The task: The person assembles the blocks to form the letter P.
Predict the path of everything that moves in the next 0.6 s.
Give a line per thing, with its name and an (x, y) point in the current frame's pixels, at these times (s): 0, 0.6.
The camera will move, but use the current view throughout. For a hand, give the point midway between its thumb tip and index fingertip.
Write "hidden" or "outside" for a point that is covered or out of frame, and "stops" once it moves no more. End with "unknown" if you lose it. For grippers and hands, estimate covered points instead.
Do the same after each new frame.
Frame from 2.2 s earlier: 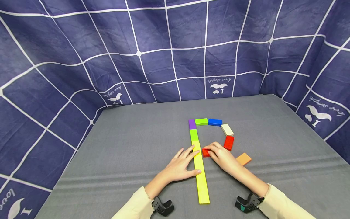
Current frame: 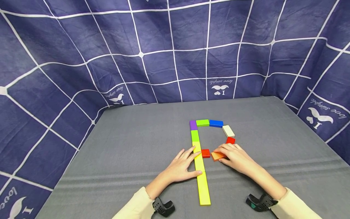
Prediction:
right hand: (216, 158) (217, 151)

